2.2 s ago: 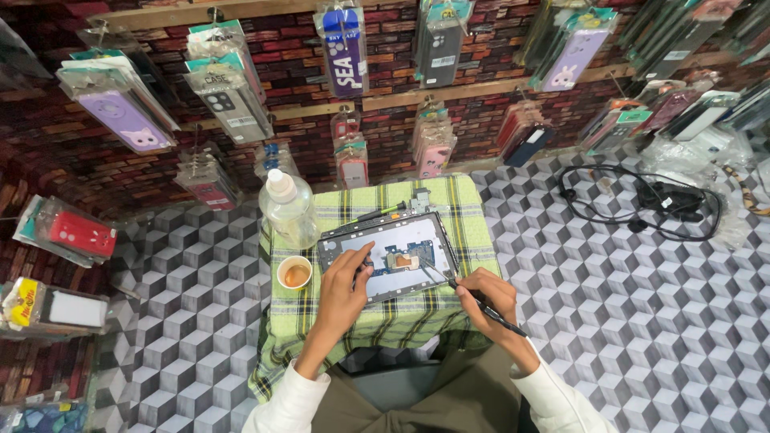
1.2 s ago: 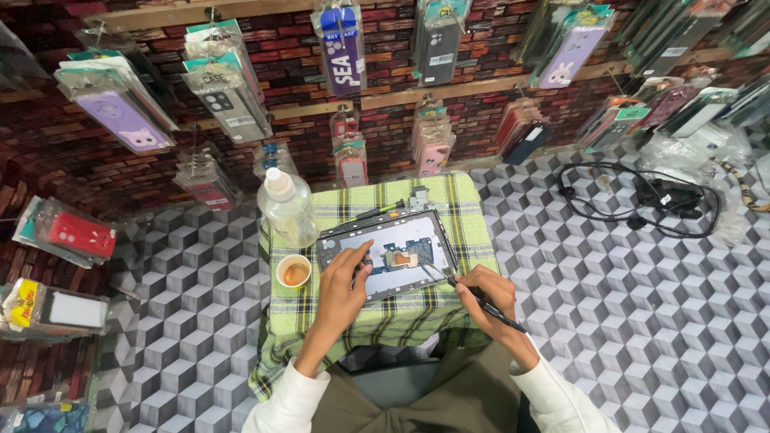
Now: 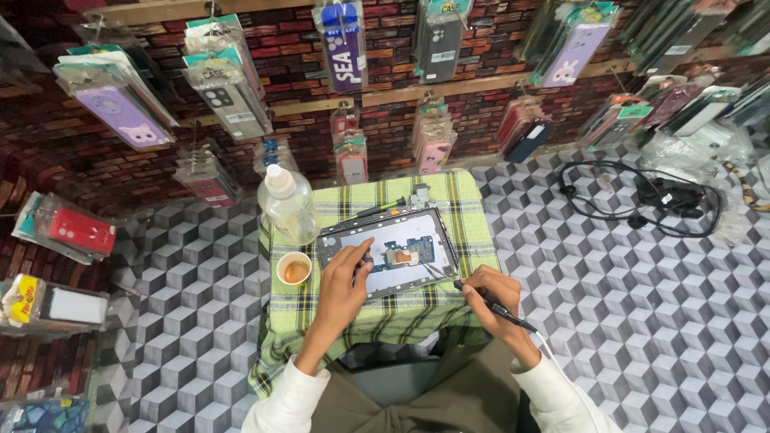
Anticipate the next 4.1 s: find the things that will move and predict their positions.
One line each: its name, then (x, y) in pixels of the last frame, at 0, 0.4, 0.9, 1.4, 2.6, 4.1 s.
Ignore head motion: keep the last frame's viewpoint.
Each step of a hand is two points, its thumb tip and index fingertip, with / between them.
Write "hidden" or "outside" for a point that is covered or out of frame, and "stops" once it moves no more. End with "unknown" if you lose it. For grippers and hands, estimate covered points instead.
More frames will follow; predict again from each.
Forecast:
black soldering iron: (481, 297) (484, 299) (488, 297) (488, 297) (492, 284) (489, 282)
left hand: (369, 266)/(373, 238) (368, 266)/(372, 238) (369, 266)/(371, 238) (369, 266)/(372, 238) (380, 272)/(373, 238) (415, 277)/(405, 244)
right hand: (466, 285)/(468, 287) (468, 286)/(471, 290) (474, 286)/(475, 286) (476, 284)/(477, 285) (481, 273)/(476, 270) (476, 270)/(470, 262)

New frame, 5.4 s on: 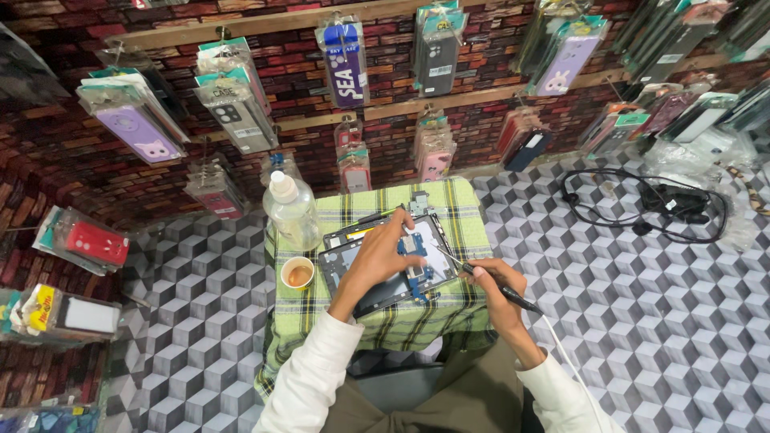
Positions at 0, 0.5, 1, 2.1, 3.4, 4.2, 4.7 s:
black soldering iron: (490, 281) (496, 280) (493, 281) (475, 290) (447, 288) (468, 287) (473, 286)
blue circuit board: (415, 261) (399, 240) (393, 247) (400, 248) (405, 250) stops
left hand: (427, 266)/(410, 226) (387, 230)/(386, 219) (379, 241)/(367, 243) (379, 255)/(382, 233) (379, 252)/(378, 244) (381, 250)/(380, 242) (383, 255)/(384, 241)
right hand: (478, 271)/(471, 263) (485, 270)/(478, 262) (481, 271)/(475, 263) (460, 279)/(456, 270) (430, 282)/(428, 270) (453, 276)/(451, 267) (461, 274)/(457, 266)

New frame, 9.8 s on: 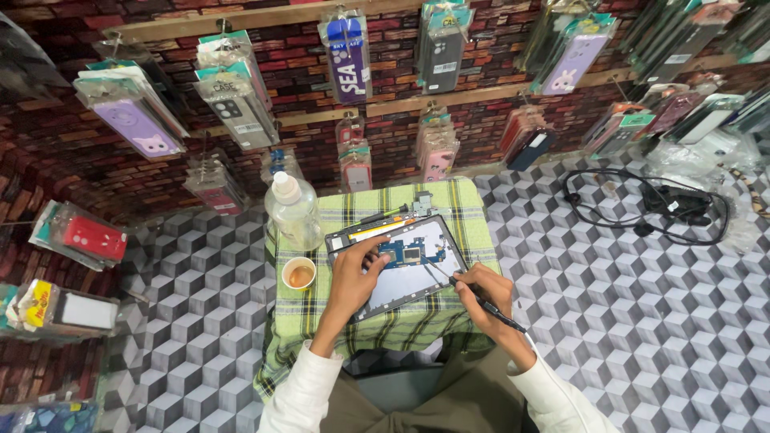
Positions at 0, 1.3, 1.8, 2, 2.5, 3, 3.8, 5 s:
black soldering iron: (476, 296) (477, 297) (478, 298) (476, 299) (466, 299) (455, 301) (463, 300) (473, 294)
right hand: (460, 282)/(460, 281) (463, 284)/(460, 282) (463, 286)/(459, 283) (460, 288)/(459, 283) (451, 288)/(449, 282) (440, 295)/(438, 285) (449, 288)/(448, 279) (460, 281)/(458, 277)

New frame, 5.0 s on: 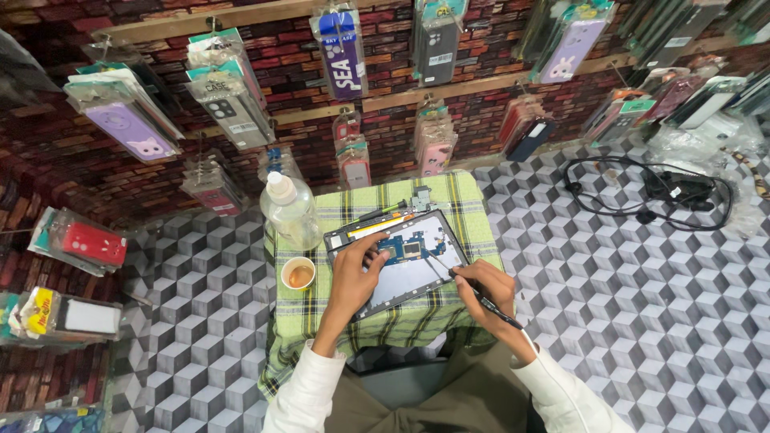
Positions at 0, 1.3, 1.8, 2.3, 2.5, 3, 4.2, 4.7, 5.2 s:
black soldering iron: (474, 290) (472, 292) (476, 294) (475, 292) (471, 291) (469, 288) (456, 291) stops
right hand: (460, 276)/(459, 272) (458, 278)/(458, 275) (460, 278)/(459, 276) (459, 278)/(458, 276) (456, 278)/(456, 275) (451, 277)/(451, 269) (436, 288)/(439, 272) stops

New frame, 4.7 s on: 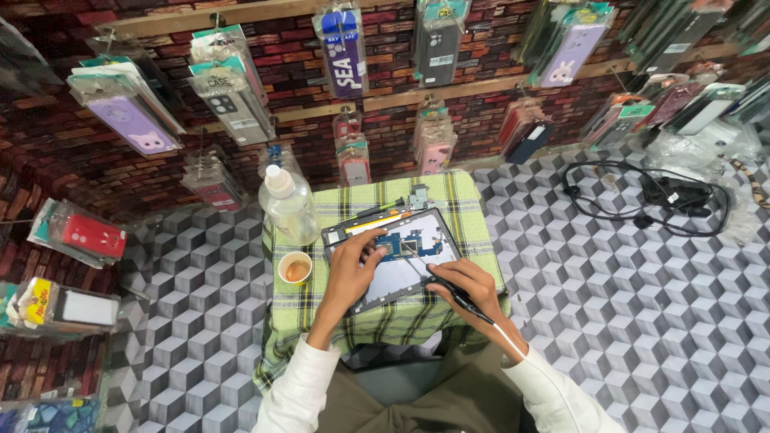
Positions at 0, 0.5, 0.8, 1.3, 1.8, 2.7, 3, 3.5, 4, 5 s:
black soldering iron: (450, 285) (449, 284) (450, 285) (451, 285) (464, 281) (461, 281) (459, 283) (458, 282) (467, 281) (460, 282)
right hand: (429, 288)/(433, 266) (428, 285)/(432, 265) (429, 285)/(433, 265) (431, 283)/(434, 265) (448, 270)/(450, 260) (445, 272)/(449, 262) (444, 273)/(446, 262) (445, 272)/(446, 262) (453, 268)/(455, 259) (448, 273)/(450, 263)

